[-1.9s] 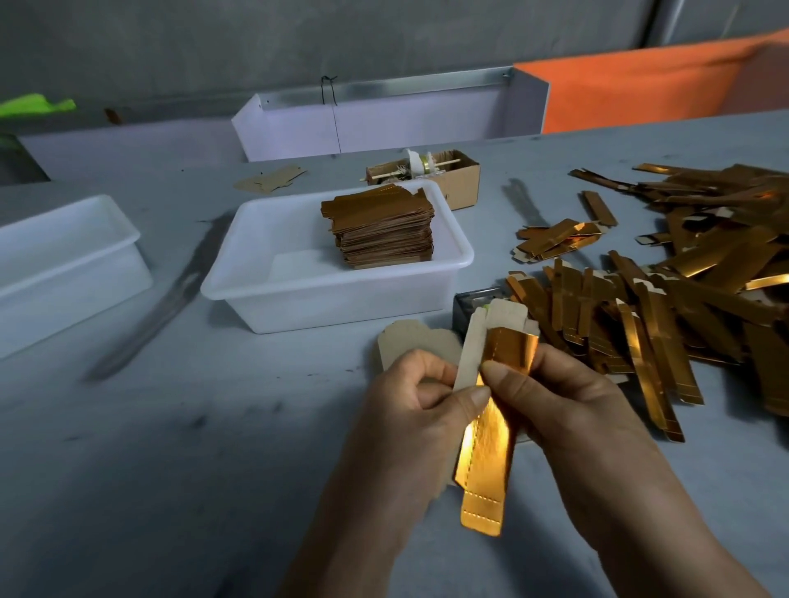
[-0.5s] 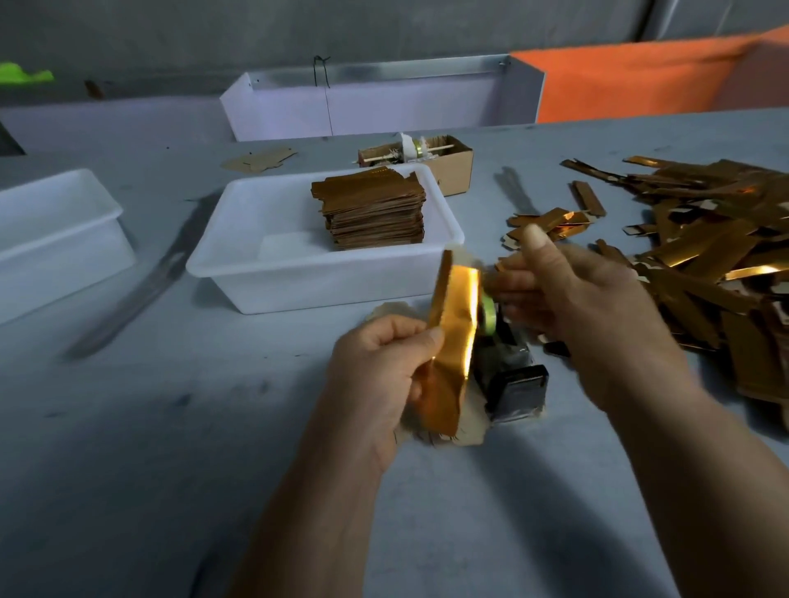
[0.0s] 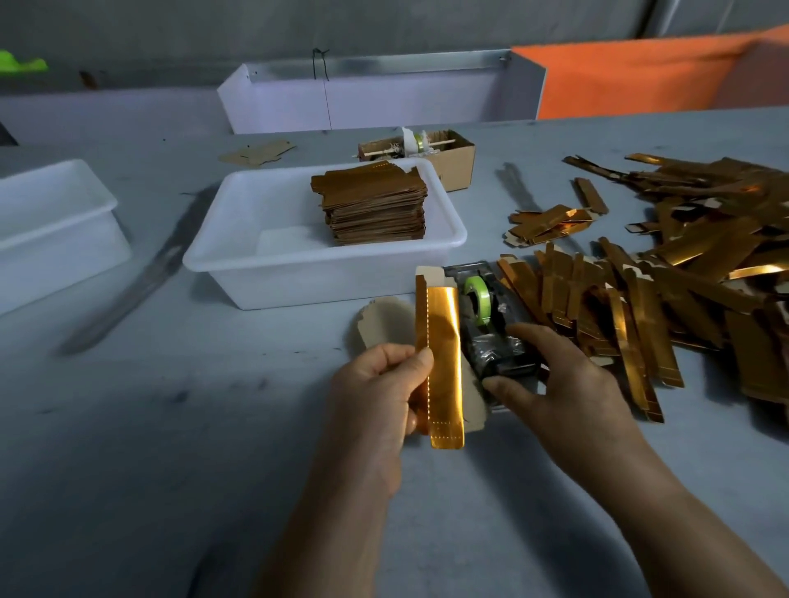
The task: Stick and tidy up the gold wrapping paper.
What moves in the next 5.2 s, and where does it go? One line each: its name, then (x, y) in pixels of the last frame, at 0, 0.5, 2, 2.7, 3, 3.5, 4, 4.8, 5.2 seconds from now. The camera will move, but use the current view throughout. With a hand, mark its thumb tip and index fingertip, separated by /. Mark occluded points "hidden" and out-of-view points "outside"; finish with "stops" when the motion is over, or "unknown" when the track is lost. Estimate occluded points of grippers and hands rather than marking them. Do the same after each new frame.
gold foil cardstock box blank: (441, 360) (471, 362) (506, 363) (523, 370) (524, 373) (536, 335) (519, 347) (663, 363) (663, 363)
gold foil cardstock box blank: (392, 330) (392, 330) (392, 330) (392, 330) (392, 330) (392, 330) (392, 330) (408, 357) (432, 318)
left hand: (429, 352)/(435, 359) (456, 360)/(459, 353) (487, 353)/(491, 354) (508, 370)/(519, 363) (508, 368)/(527, 375) (509, 360)/(525, 374) (493, 349)/(511, 355) (379, 352)/(370, 372) (416, 318)/(419, 335)
right hand: (487, 379)/(504, 321) (498, 342)/(499, 355) (523, 381)/(520, 387) (523, 364)/(500, 340) (512, 364)/(532, 309) (504, 358)/(538, 317) (503, 362)/(506, 358) (580, 279)/(603, 247) (535, 309)/(503, 283)

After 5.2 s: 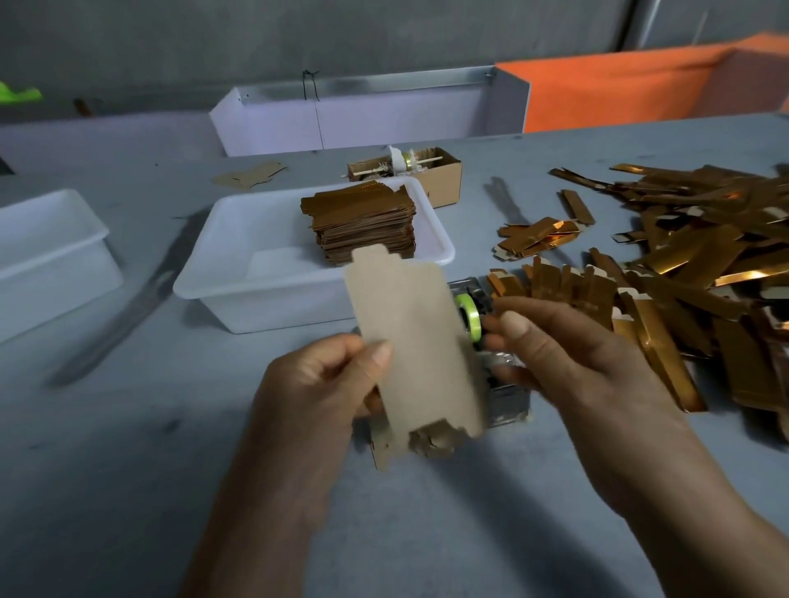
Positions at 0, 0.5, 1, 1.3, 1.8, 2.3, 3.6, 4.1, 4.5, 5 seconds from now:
gold foil cardstock box blank: (413, 345) (454, 378) (441, 378) (453, 398) (488, 439) (496, 385) (447, 390) (477, 389) (478, 381) (491, 377)
left hand: (401, 342)/(406, 358) (480, 381)/(458, 350) (469, 388)/(479, 386) (474, 378)/(489, 404) (477, 405)/(478, 403) (470, 446)/(467, 401) (434, 387)/(441, 389) (466, 379)/(471, 383) (465, 375)/(472, 381) (479, 369)/(482, 375)
right hand: (516, 332)/(485, 304) (504, 376)/(481, 361) (465, 395)/(457, 355) (470, 420)/(441, 358) (494, 398)/(465, 379) (496, 371)/(462, 359) (484, 359)/(491, 370) (503, 354)/(490, 361) (511, 382)/(511, 395) (501, 396)/(504, 406)

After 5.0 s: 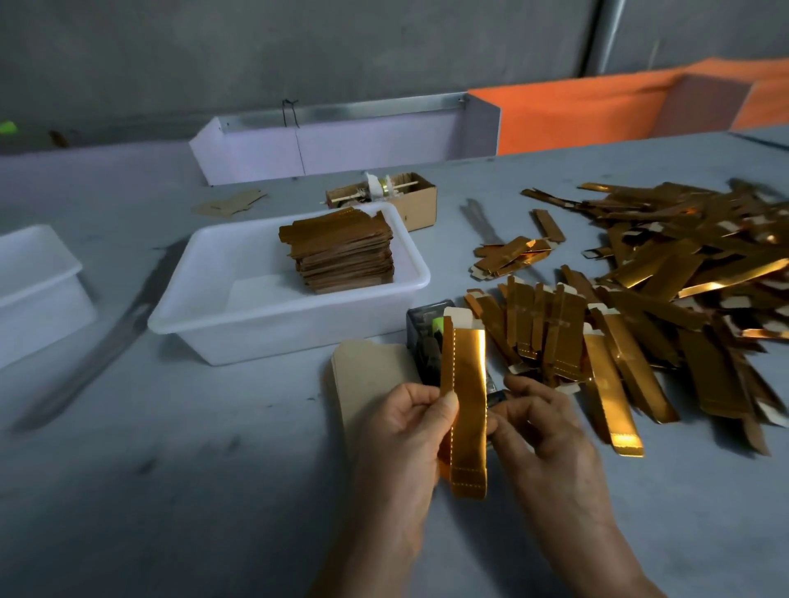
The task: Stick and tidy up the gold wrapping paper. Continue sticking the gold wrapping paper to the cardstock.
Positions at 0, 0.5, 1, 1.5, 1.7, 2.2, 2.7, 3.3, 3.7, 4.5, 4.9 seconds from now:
gold foil cardstock box blank: (465, 402) (465, 403) (471, 400) (466, 400) (490, 398) (481, 396) (473, 429) (482, 427) stops
left hand: (454, 394)/(458, 399) (451, 391)/(455, 396) (458, 387)/(460, 391) (453, 395)/(455, 406) (466, 395)/(461, 404) (468, 393)/(467, 403) (467, 409)/(467, 412) (465, 405)/(484, 432) (470, 416)/(483, 423) (474, 395)/(488, 431) (466, 406)/(487, 441)
right hand: (478, 418)/(480, 429) (480, 418)/(481, 425) (498, 414)/(494, 417) (482, 422)/(481, 434) (487, 425)/(486, 438) (525, 420)/(518, 420) (500, 430)/(469, 421) (467, 420)/(468, 433) (478, 409)/(464, 418) (467, 425)/(481, 392) (469, 434)/(487, 394)

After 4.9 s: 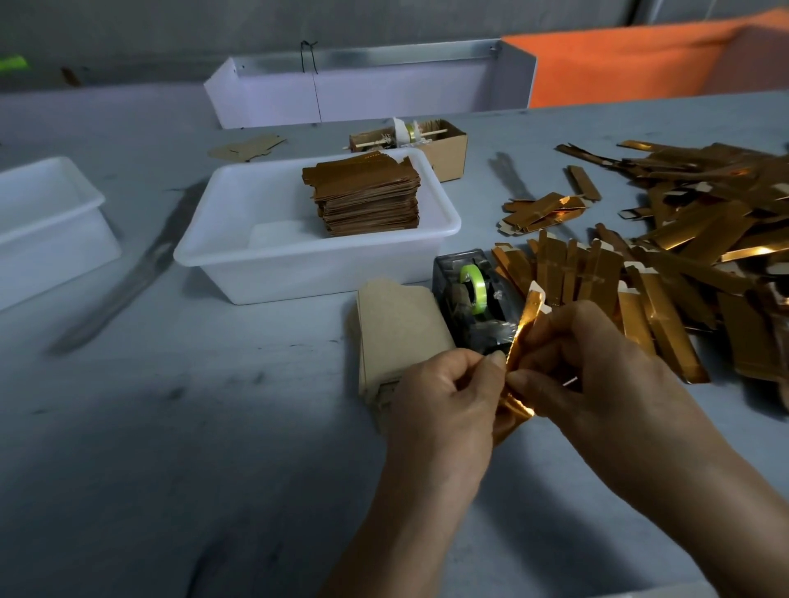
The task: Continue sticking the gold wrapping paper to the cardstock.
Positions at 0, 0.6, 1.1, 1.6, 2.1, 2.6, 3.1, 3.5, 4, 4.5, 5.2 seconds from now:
gold foil cardstock box blank: (518, 364) (522, 326) (520, 355) (524, 359) (501, 363) (517, 369) (519, 360) (612, 252) (634, 272) stops
gold foil cardstock box blank: (402, 332) (402, 332) (402, 332) (402, 332) (402, 332) (402, 332) (402, 332) (402, 332) (409, 339) (444, 291) (457, 347)
left hand: (501, 347)/(520, 382) (494, 333)/(513, 343) (489, 354)/(507, 361) (495, 356)/(507, 367) (481, 362)/(490, 375) (486, 362)/(475, 356) (498, 344)/(504, 367) (401, 332)/(387, 344) (361, 342)/(360, 363) (409, 329)/(413, 353) (486, 351)/(459, 325)
right hand: (503, 373)/(527, 334) (560, 370)/(554, 346) (515, 381)/(492, 355) (522, 381)/(498, 360) (510, 382)/(474, 371) (525, 374)/(498, 365) (531, 375)/(508, 372) (638, 229)/(622, 219) (578, 293)/(561, 271) (494, 324)/(474, 297) (511, 377)/(486, 356)

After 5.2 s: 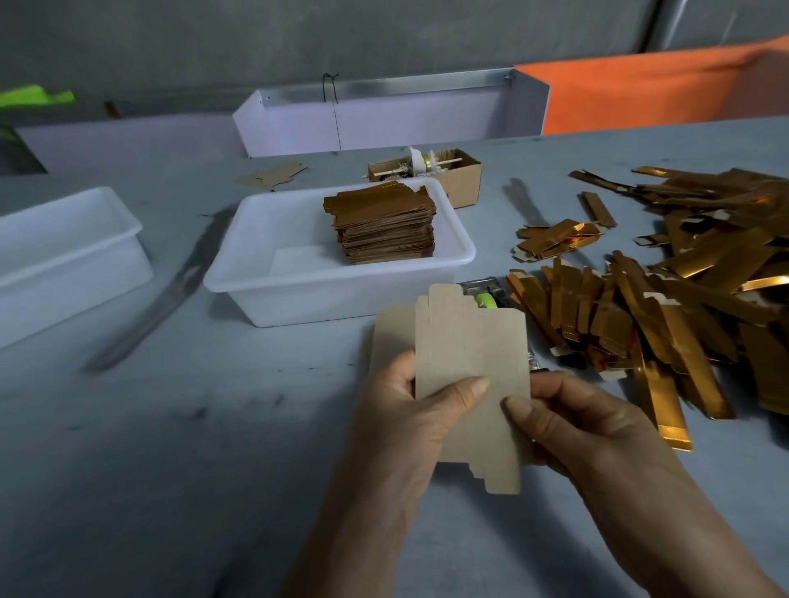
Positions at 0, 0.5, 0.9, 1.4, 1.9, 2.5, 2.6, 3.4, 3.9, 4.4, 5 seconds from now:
gold foil cardstock box blank: (472, 385) (466, 372) (472, 385) (499, 440) (502, 417) (527, 427) (526, 436) (460, 382) (514, 381) stops
left hand: (500, 382)/(474, 355) (475, 392)/(489, 378) (476, 369)/(497, 382) (492, 403)/(513, 418) (477, 399)/(474, 382) (499, 427)/(496, 418) (502, 433)/(504, 436) (440, 374)/(449, 377) (489, 369)/(500, 379) (492, 372)/(501, 377) (499, 370)/(505, 376)
right hand: (526, 409)/(500, 389) (480, 426)/(483, 383) (493, 423)/(477, 374) (503, 394)/(476, 382) (489, 381)/(479, 371) (515, 390)/(496, 389) (516, 382)/(494, 393) (510, 352)/(510, 369) (518, 358)/(513, 370) (525, 347)/(509, 351) (532, 377)/(536, 394)

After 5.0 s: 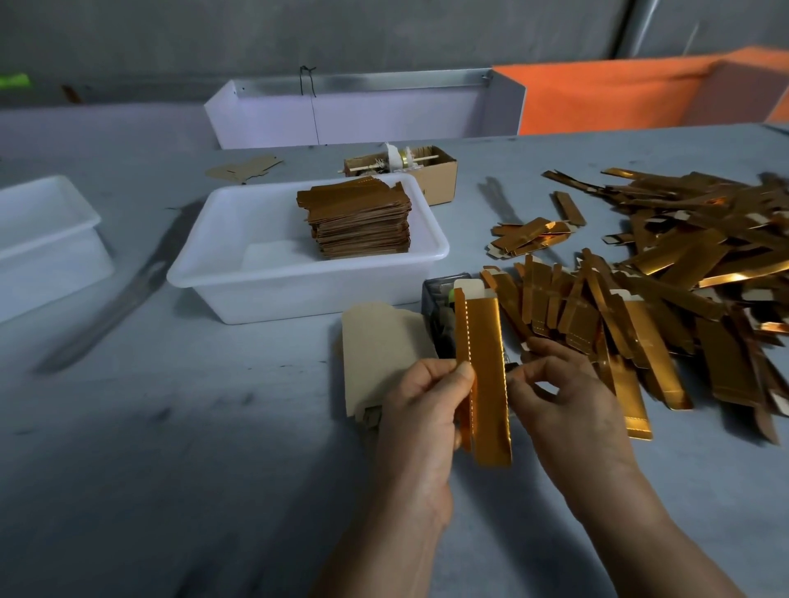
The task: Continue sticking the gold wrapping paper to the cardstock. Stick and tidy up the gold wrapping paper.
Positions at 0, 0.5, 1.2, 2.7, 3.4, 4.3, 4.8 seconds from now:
gold foil cardstock box blank: (483, 372) (492, 375) (489, 380) (490, 347) (497, 382) (572, 329) (572, 329)
gold foil cardstock box blank: (383, 346) (383, 346) (383, 346) (383, 346) (383, 346) (378, 322) (425, 360)
left hand: (469, 365)/(475, 370) (476, 357)/(486, 363) (482, 366)/(484, 367) (475, 365)/(481, 388) (455, 370)/(437, 410) (347, 330)/(353, 361) (463, 359)/(434, 331)
right hand: (501, 371)/(505, 388) (495, 383)/(496, 395) (533, 394)/(499, 387) (490, 392)/(518, 366) (498, 379)/(481, 371) (525, 338)/(509, 309) (484, 388)/(469, 373)

